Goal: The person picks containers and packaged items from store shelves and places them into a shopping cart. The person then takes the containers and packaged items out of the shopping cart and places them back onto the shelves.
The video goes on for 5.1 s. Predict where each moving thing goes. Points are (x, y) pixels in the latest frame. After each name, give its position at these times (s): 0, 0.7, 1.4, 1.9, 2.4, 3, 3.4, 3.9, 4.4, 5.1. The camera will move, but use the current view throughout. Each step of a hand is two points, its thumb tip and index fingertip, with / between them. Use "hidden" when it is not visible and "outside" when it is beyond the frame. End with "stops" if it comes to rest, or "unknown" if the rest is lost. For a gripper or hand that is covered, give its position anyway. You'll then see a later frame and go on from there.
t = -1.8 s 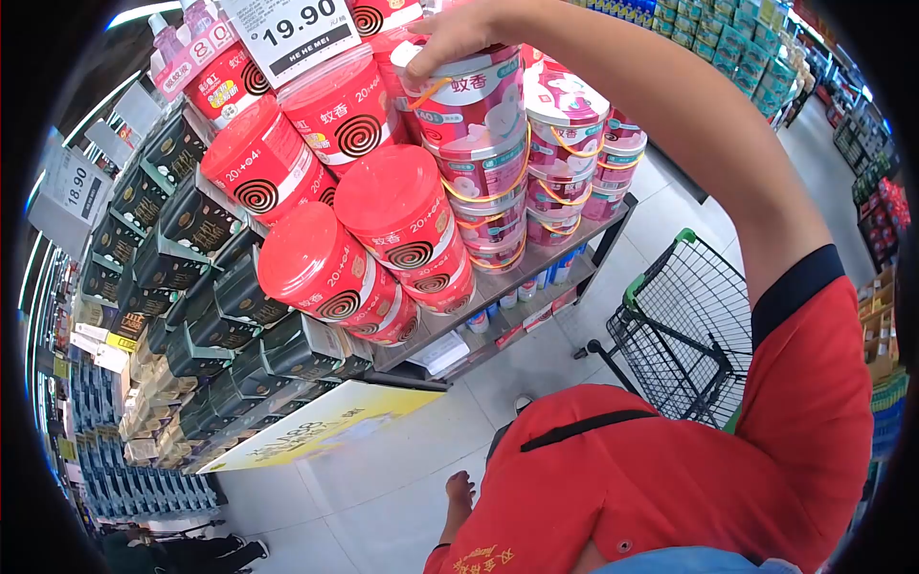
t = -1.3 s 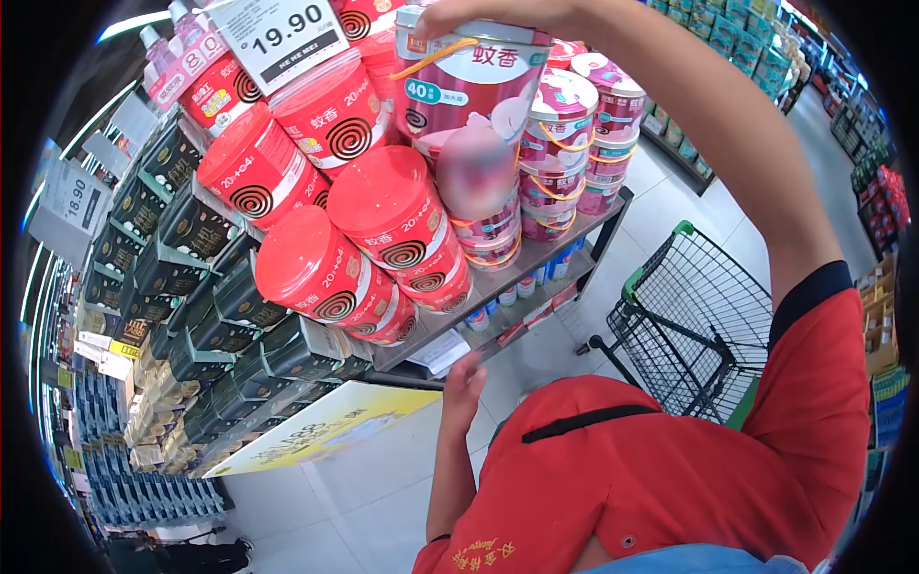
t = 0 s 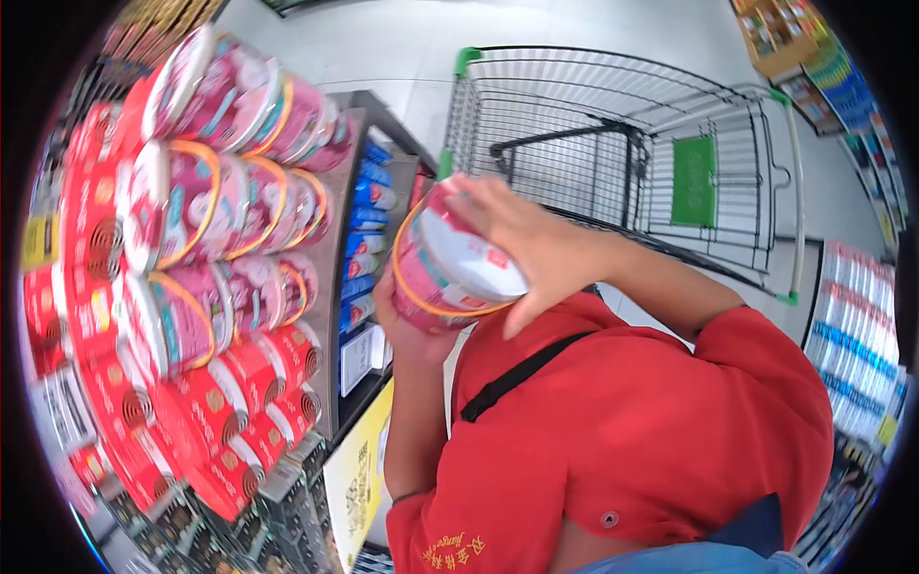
pink mosquito coil tub with orange handle: (452, 258) (550, 133) (499, 158) (496, 169) (504, 172) stops
red mosquito coil tub: (194, 409) (194, 409) (194, 409) (194, 409) (194, 409) (195, 411) (188, 446) (304, 391) (411, 229) (572, 166)
left hand: (384, 269)/(419, 231) (438, 243)/(437, 225) (476, 436)/(470, 439) (471, 414)/(461, 418) (255, 505)/(225, 512) (197, 406)/(148, 397) (197, 455)/(139, 442) (276, 479)/(248, 399) (465, 258)/(394, 193) (456, 359)/(433, 353)
right hand: (513, 336)/(452, 196) (581, 126)/(571, 105) (483, 176)/(497, 137) (500, 188)/(499, 149) (521, 184)/(520, 176) (525, 188)/(527, 175) (536, 183)/(534, 172) (426, 246)/(395, 241) (448, 242)/(448, 168) (593, 146)/(587, 158)

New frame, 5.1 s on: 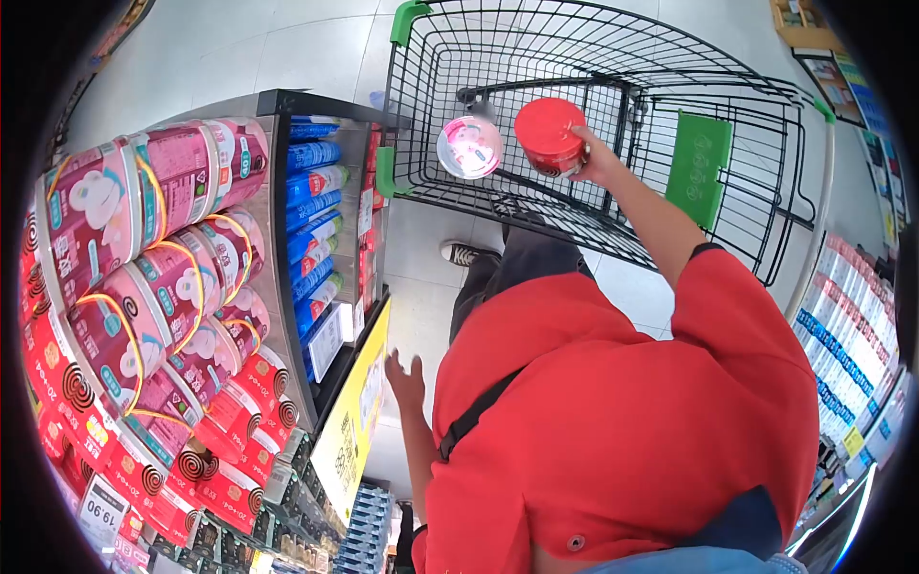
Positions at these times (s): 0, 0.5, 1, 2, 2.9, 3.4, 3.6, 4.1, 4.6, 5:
red mosquito coil tub: (551, 136) (533, 147) (528, 144) (527, 168) stops
red mosquito coil tub: (230, 491) (230, 491) (230, 491) (230, 491) (231, 493) (248, 525) (278, 496) (414, 308) (610, 130) (594, 158)
left hand: (417, 358)/(395, 349) (445, 406)/(433, 406) (445, 399)/(434, 397) (245, 531)/(232, 550) (229, 501)/(192, 496) outside/(234, 549) (309, 529)/(226, 521) (453, 355)/(429, 314) (399, 310)/(371, 278) (408, 369)/(391, 358)
right hand: (578, 123)/(570, 129) (548, 152)/(543, 152) (525, 139)/(529, 106) (461, 209)/(459, 182) (463, 206)/(467, 184) (452, 240)/(447, 225) (382, 365)/(360, 331) (444, 351)/(445, 234) (646, 137)/(626, 134) (610, 150)/(602, 163)

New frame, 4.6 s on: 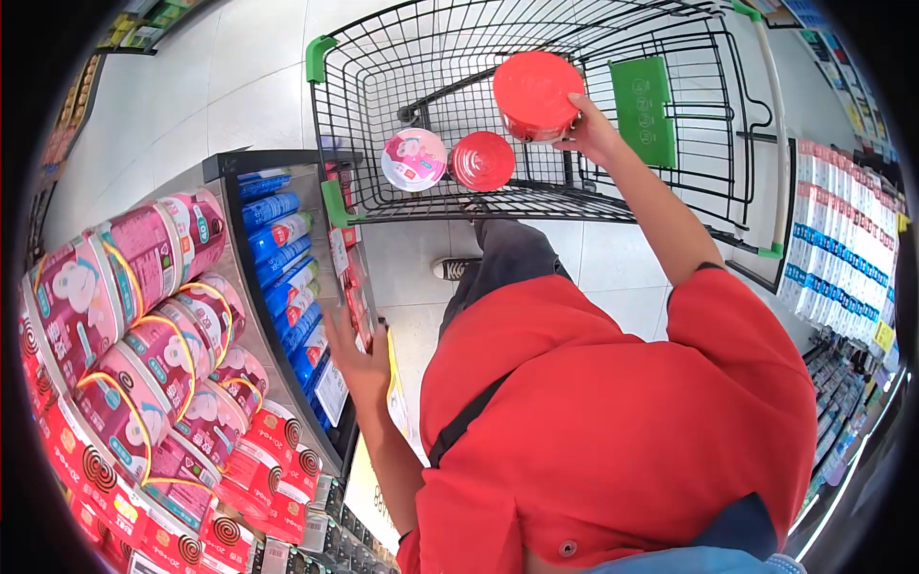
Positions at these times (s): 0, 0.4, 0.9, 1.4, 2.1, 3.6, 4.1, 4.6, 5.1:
red mosquito coil tub: (538, 98) (539, 134) (535, 141) (553, 157) (537, 167) stops
pink mosquito coil tub with orange handle: (179, 484) (179, 484) (179, 484) (179, 484) (179, 484) (170, 483) (282, 507) (310, 410) (349, 307)
black and green shopping cart: (538, 122) (538, 122) (538, 122) (538, 122) (538, 122) (511, 130) (531, 121) stops
left hand: (379, 332)/(345, 307) (417, 391)/(399, 385) (420, 392)/(407, 391) (424, 386)/(411, 386) (424, 392)/(418, 393) (170, 513)/(140, 513) outside/(260, 564) (292, 514)/(267, 463) (416, 376)/(338, 377)
right hand: (573, 91)/(557, 98) (551, 121)/(549, 136) (551, 135)/(548, 141) (565, 149)/(563, 142) (475, 122)/(469, 110) (422, 232)/(435, 218) (326, 394)/(298, 346) (335, 476)/(280, 415) (388, 383)/(377, 247)

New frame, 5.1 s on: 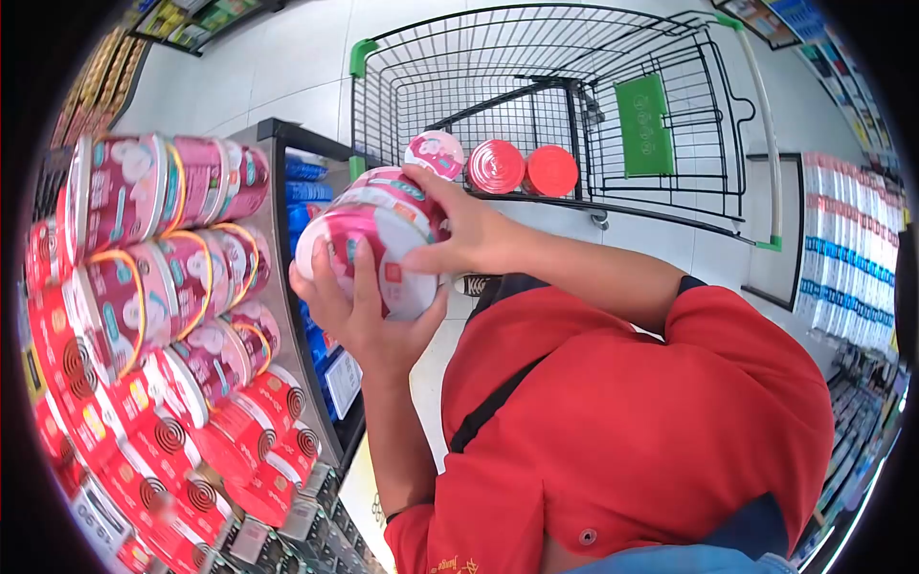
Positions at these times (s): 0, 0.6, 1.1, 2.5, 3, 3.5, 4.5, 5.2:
pink mosquito coil tub with orange handle: (376, 244) (566, 100) (495, 103) (481, 503) stops
black and green shopping cart: (557, 122) (557, 122) (528, 101) (504, 126) (517, 163) (524, 220) (558, 321) (563, 393)
left hand: (434, 285)/(364, 238) (471, 193)/(453, 174) (462, 179)/(454, 176) (427, 274)/(413, 260) (386, 507)/(374, 513) (484, 438)/(483, 440) (615, 458)/(615, 456) (630, 483)/(632, 478)
right hand: (407, 272)/(413, 170) (590, 84)/(580, 100) (508, 83)/(501, 101) (430, 203)/(426, 185) (463, 249)/(464, 234) (506, 333)/(498, 318) (561, 423)/(553, 411) (566, 456)/(570, 439)

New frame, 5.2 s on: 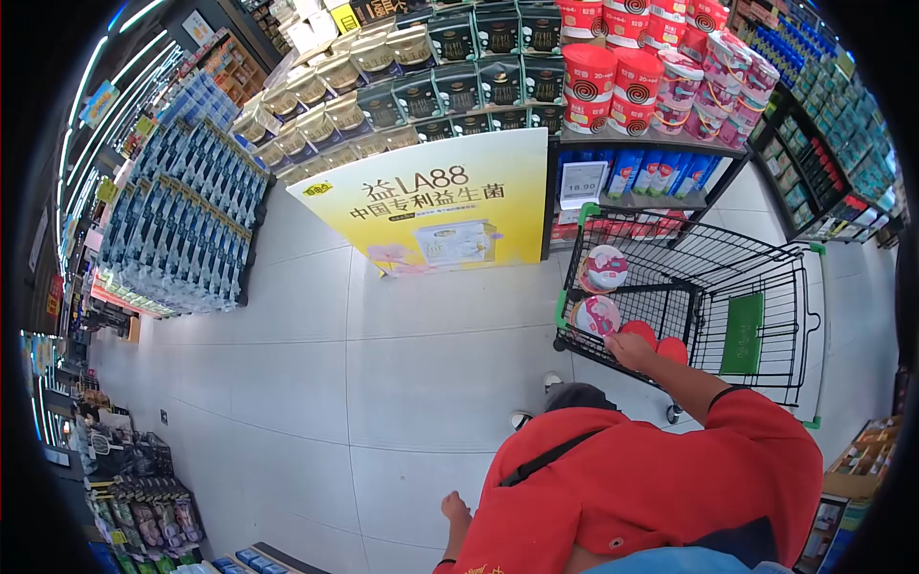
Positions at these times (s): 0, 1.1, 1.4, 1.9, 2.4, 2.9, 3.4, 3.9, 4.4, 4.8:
black and green shopping cart: (686, 304) (659, 291) (659, 291) (644, 295) (632, 300) (604, 292) stops
gold sanitary pad pack: (253, 129) (253, 129) (253, 129) (257, 122) (258, 140) (415, 180) (534, 214) (495, 223) (434, 162) (434, 162)
left hand: (455, 490)/(457, 492) (337, 335)/(341, 340) (278, 203)/(274, 204) (265, 116)/(225, 125) (249, 130)/(232, 129) (396, 166)/(417, 158) (435, 223)/(447, 208) (350, 176)/(351, 165) (252, 112)/(249, 91) (255, 119)/(256, 96)
right hand: (609, 340)/(613, 346) (545, 296)/(556, 298) (546, 305)/(556, 302) (533, 326)/(546, 326) (502, 339)/(515, 339) (431, 225)/(469, 197) (566, 306)/(558, 298) (587, 328)/(581, 324) (581, 333)/(578, 336) (567, 329)/(561, 328)

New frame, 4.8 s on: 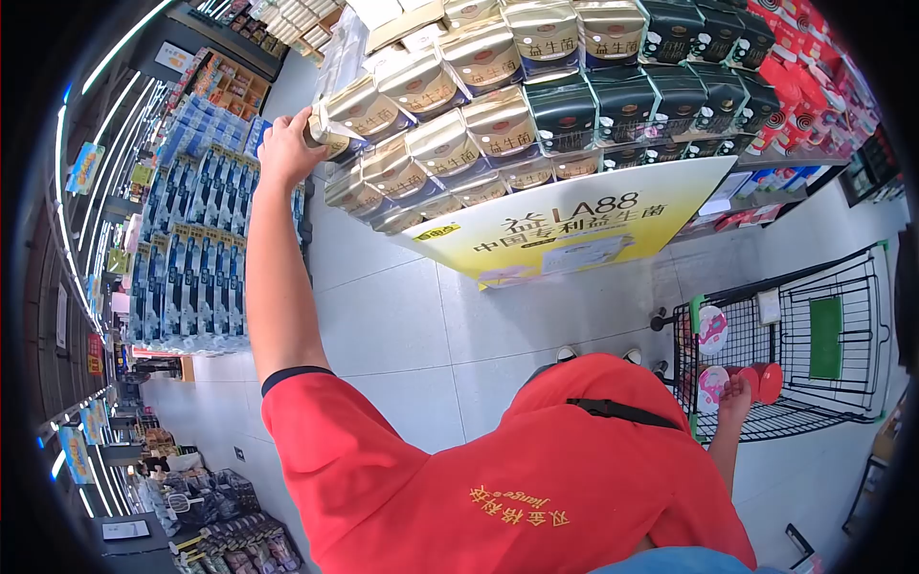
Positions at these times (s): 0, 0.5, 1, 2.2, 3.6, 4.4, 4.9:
gold sanitary pad pack: (330, 136) (311, 164) (586, 235) (721, 327) (734, 362) (778, 291) hidden
gold sanitary pad pack: (363, 110) (363, 110) (363, 110) hidden (402, 92) (374, 109) (365, 116)
left hand: (319, 153)/(308, 112) (301, 194)/(279, 182) (554, 259)/(534, 214) (644, 311)/(649, 278) (372, 128)/(356, 79) (398, 130)/(380, 114) (390, 166)/(370, 121)
right hand: (746, 377)/(738, 375) (743, 367)/(736, 363) (650, 293)/(678, 224) (740, 345)/(726, 329) (742, 372)/(731, 370) (579, 225)/(560, 180) (494, 171)/(487, 118)

